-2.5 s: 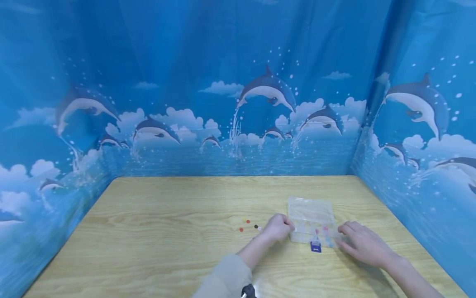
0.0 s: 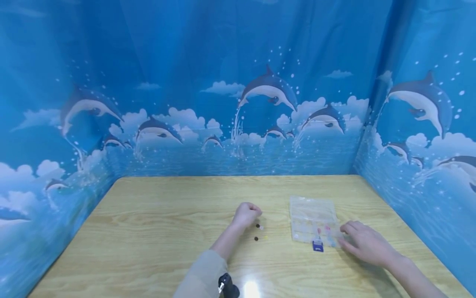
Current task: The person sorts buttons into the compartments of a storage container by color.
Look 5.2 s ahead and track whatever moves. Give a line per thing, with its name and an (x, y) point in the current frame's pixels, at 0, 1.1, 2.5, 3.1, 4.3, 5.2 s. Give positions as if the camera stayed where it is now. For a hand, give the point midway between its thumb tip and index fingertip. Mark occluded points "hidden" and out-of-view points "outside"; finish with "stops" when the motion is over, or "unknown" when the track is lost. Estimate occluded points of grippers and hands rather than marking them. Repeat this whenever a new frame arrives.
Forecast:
yellow button: (245, 221) (245, 221) (246, 220) (246, 220) (253, 209) (277, 209)
left hand: (261, 213) (245, 213) (243, 221) (243, 221) (252, 208) (276, 209)

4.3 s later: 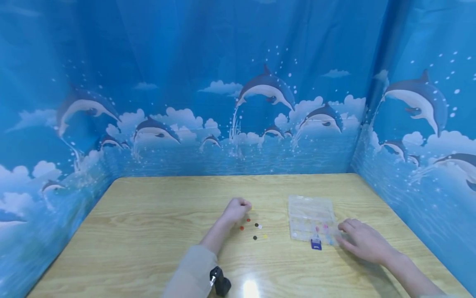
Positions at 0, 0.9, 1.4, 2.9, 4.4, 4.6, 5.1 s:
yellow button: (251, 209) (275, 208) (285, 211) (294, 218) stops
left hand: (250, 207) (275, 208) (286, 213) (293, 219) (267, 215) (263, 217) (264, 227)

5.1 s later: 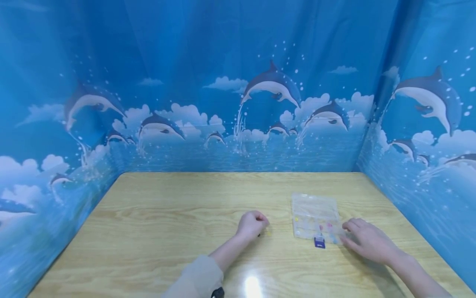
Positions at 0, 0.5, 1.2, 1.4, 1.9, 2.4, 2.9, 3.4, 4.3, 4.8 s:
yellow button: (267, 233) (267, 233) (267, 235) (267, 235) (267, 233) (268, 225) (271, 220) (278, 215) (291, 215) (297, 216)
left hand: (267, 224) (268, 230) (267, 234) (267, 234) (266, 231) (266, 224) (270, 217) (277, 212) (292, 212) (297, 215)

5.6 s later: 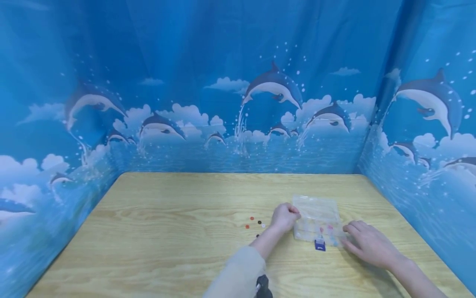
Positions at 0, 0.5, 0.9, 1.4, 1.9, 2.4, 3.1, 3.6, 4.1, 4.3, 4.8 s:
left hand: (299, 216) (289, 207) (278, 204) (266, 202) (259, 208) (261, 219) (263, 225) stops

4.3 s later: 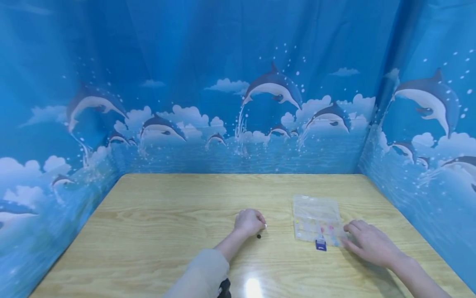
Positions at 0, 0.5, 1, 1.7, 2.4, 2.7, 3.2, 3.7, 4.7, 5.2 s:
white button: (266, 226) (265, 226) (263, 223) (268, 219) (278, 213) (287, 216) (297, 221) hidden hidden hidden
left hand: (265, 226) (264, 226) (263, 222) (267, 218) (277, 213) (285, 215) (296, 222) (298, 228) (270, 210) (258, 211)

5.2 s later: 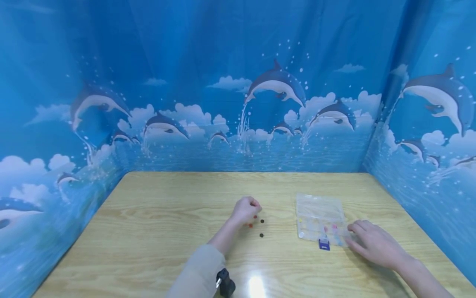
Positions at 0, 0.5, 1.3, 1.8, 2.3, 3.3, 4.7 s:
black button: (262, 221) (262, 221) (263, 221) (263, 220) (261, 221) (268, 216) (293, 213)
left hand: (260, 210) (258, 217) (262, 221) (261, 221) (260, 220) (265, 216) (292, 214)

